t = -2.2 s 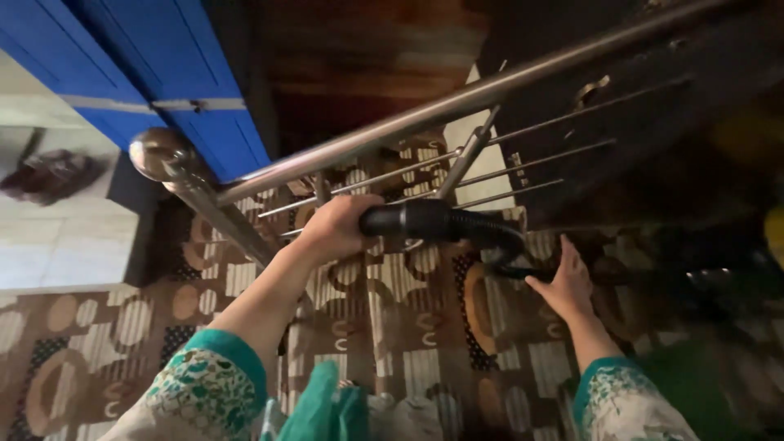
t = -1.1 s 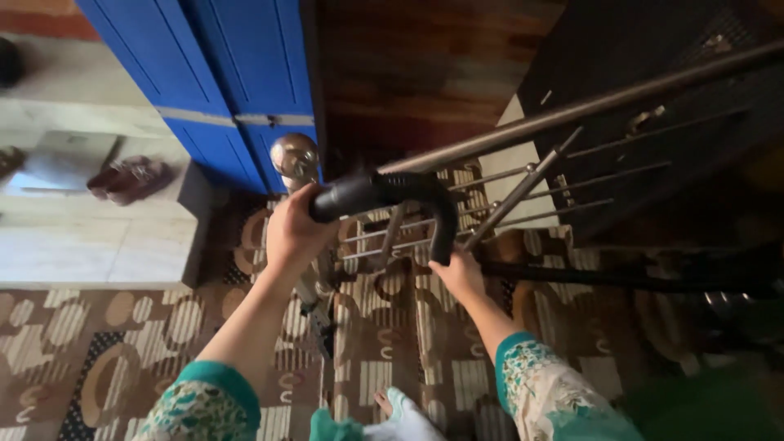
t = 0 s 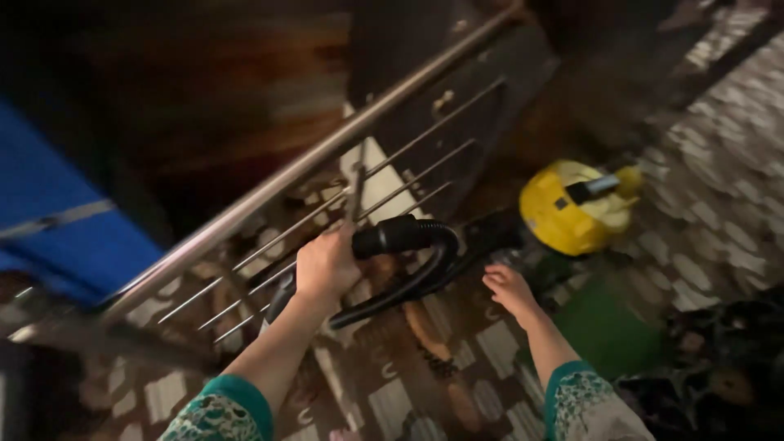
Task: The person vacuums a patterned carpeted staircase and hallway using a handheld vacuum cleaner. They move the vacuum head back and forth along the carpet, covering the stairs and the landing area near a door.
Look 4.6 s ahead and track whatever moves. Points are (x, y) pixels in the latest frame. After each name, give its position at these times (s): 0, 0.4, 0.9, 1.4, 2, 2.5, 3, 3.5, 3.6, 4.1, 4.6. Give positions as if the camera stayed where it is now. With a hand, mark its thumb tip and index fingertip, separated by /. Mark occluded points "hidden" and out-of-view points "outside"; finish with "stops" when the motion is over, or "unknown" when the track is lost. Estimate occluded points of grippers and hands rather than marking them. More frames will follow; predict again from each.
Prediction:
black vacuum hose with handle and metal wand: (380, 238) (463, 166) (443, 123) (441, 116) (420, 166) (262, 263) (98, 401) (55, 427) (60, 431) (79, 426) (50, 434)
yellow and black vacuum canister: (567, 216) (567, 216) (567, 216) (547, 200) (484, 264) (391, 309) (327, 355) (351, 369) (348, 373) (352, 382) (252, 426)
left hand: (358, 264)/(357, 240) (439, 179)/(439, 171) (419, 138)/(420, 134) (420, 131)/(419, 123) (401, 183)/(402, 165) (257, 298)/(250, 250) outside/(67, 395) outside/(18, 410) outside/(23, 419) outside/(49, 417) outside/(19, 425)
right hand: (479, 277)/(486, 270) (567, 209)/(562, 221) (555, 138)/(580, 155) (546, 150)/(568, 157) (492, 246)/(506, 241) (409, 289)/(405, 274) (340, 327)/(348, 309) (338, 345)/(347, 350) (339, 357)/(351, 359) (354, 373)/(357, 355) (228, 321)/(243, 314)

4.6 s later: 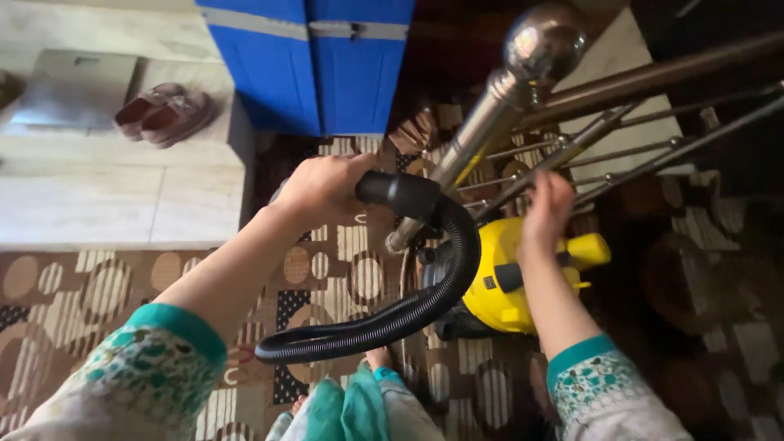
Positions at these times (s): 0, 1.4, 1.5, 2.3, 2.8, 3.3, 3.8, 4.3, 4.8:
black vacuum hose with handle and metal wand: (390, 191) outside outside outside outside outside outside (15, 299) (50, 270)
left hand: (368, 210)/(370, 170) outside outside outside outside outside outside outside outside
right hand: (535, 177)/(540, 178) outside outside outside outside outside outside (35, 312)/(3, 295) (71, 288)/(57, 263)

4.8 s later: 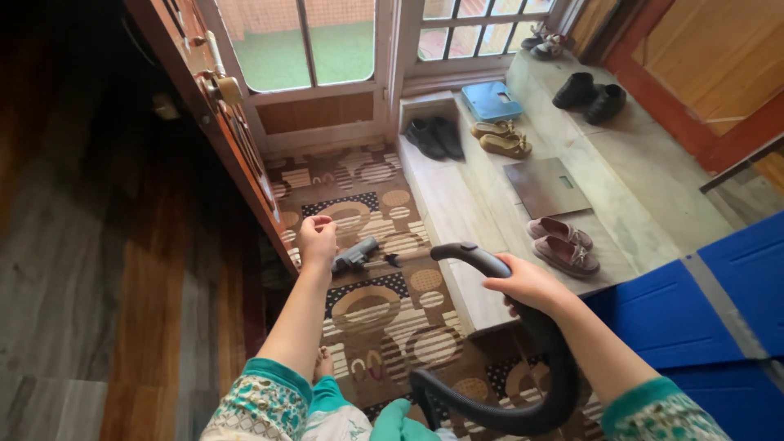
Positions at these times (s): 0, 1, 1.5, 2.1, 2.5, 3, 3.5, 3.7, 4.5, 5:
black vacuum hose with handle and metal wand: (488, 263) (387, 162) (385, 166) (445, 221) (503, 278) (492, 263) (428, 175) (412, 152) (446, 199) (523, 314)
left hand: (334, 226)/(330, 223) (313, 149)/(311, 143) (315, 147)/(314, 144) (329, 183)/(327, 179) (349, 217)/(347, 213) (349, 212)/(350, 210) (333, 166)/(334, 164) (325, 158)/(327, 155) (341, 176)/(344, 173) (381, 247)/(383, 243)
right hand: (484, 285)/(487, 261) (382, 172)/(395, 159) (380, 184)/(390, 160) (450, 247)/(448, 214) (510, 315)/(505, 280) (490, 287)/(499, 288) (421, 188)/(428, 192) (402, 162)/(411, 173) (439, 209)/(453, 220) (518, 330)/(535, 345)

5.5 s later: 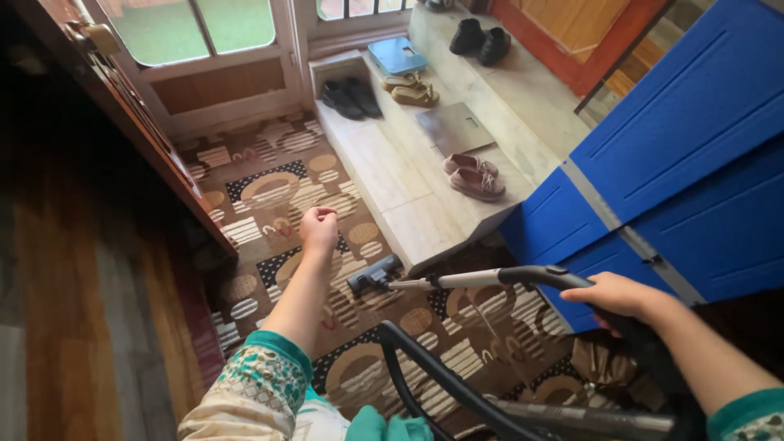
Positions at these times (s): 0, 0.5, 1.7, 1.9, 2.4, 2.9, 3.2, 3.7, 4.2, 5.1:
black vacuum hose with handle and metal wand: (554, 278) (485, 210) (267, 171) (297, 188) (395, 237) (521, 246) (514, 218) (390, 163) (279, 160) (352, 227)
left hand: (332, 216)/(336, 213) (275, 217)/(278, 213) (159, 193)/(133, 149) (172, 200)/(136, 170) (251, 262)/(230, 243) (277, 277)/(260, 253) (290, 262)/(274, 250) (281, 196)/(272, 185) (294, 163)/(294, 176) (347, 212)/(365, 233)
right hand: (561, 295)/(591, 306) (493, 222)/(514, 232) (272, 195)/(285, 188) (301, 215)/(313, 209) (418, 257)/(421, 249) (562, 265)/(567, 268) (544, 242)/(547, 234) (398, 186)/(406, 185) (283, 172)/(290, 162) (349, 235)/(346, 234)

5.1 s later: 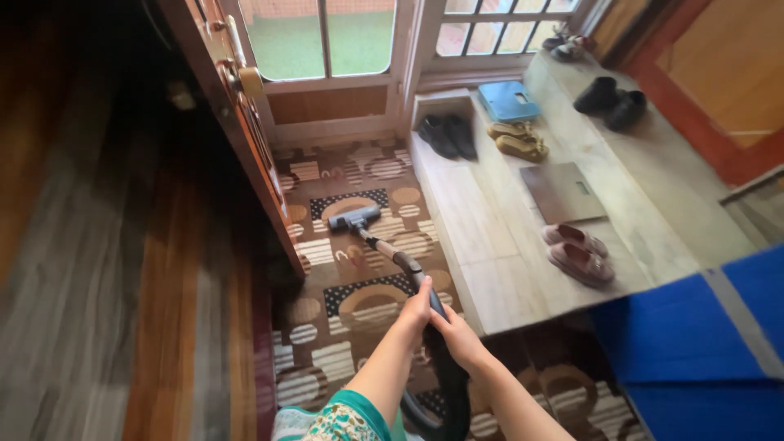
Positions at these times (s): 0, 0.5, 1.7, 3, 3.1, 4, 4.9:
black vacuum hose with handle and metal wand: (431, 298) (517, 376) (417, 259) outside outside (551, 410) outside
left hand: (429, 279)/(442, 303) (527, 350)/(546, 385) (453, 272)/(445, 274) outside outside (520, 376)/(478, 345) (555, 432)/(563, 422)
right hand: (429, 311)/(424, 304) (526, 407)/(512, 401) (421, 282)/(425, 276) outside outside outside outside

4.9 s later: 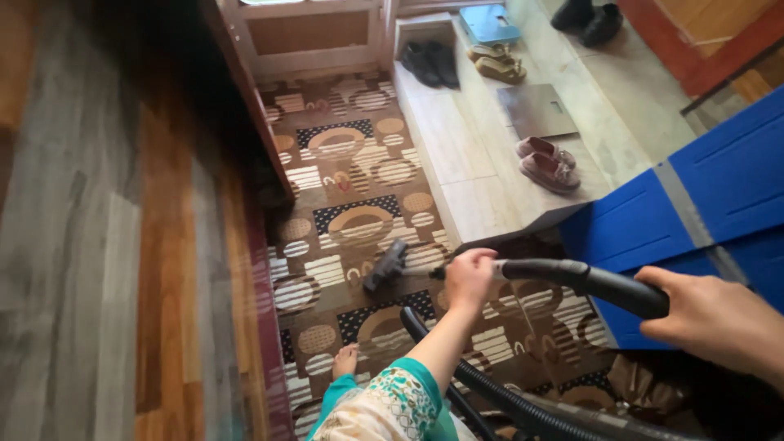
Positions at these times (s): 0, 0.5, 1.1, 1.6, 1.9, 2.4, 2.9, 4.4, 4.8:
black vacuum hose with handle and metal wand: (588, 279) (466, 258) (576, 313) (721, 413) outside (695, 288) (516, 181) (566, 144) (588, 206)
left hand: (488, 259)/(497, 255) (417, 233)/(406, 230) (516, 276)/(511, 291) (643, 351)/(633, 337) (655, 361)/(640, 344) (650, 234)/(634, 262) (503, 188)/(493, 174) (546, 125)/(571, 139) (571, 185)/(602, 202)
right hand: (647, 327)/(638, 298) (493, 296)/(492, 261) (622, 363)/(618, 324) outside outside (677, 288)/(713, 305) (495, 211)/(493, 207) (565, 149)/(571, 150) (581, 215)/(601, 214)

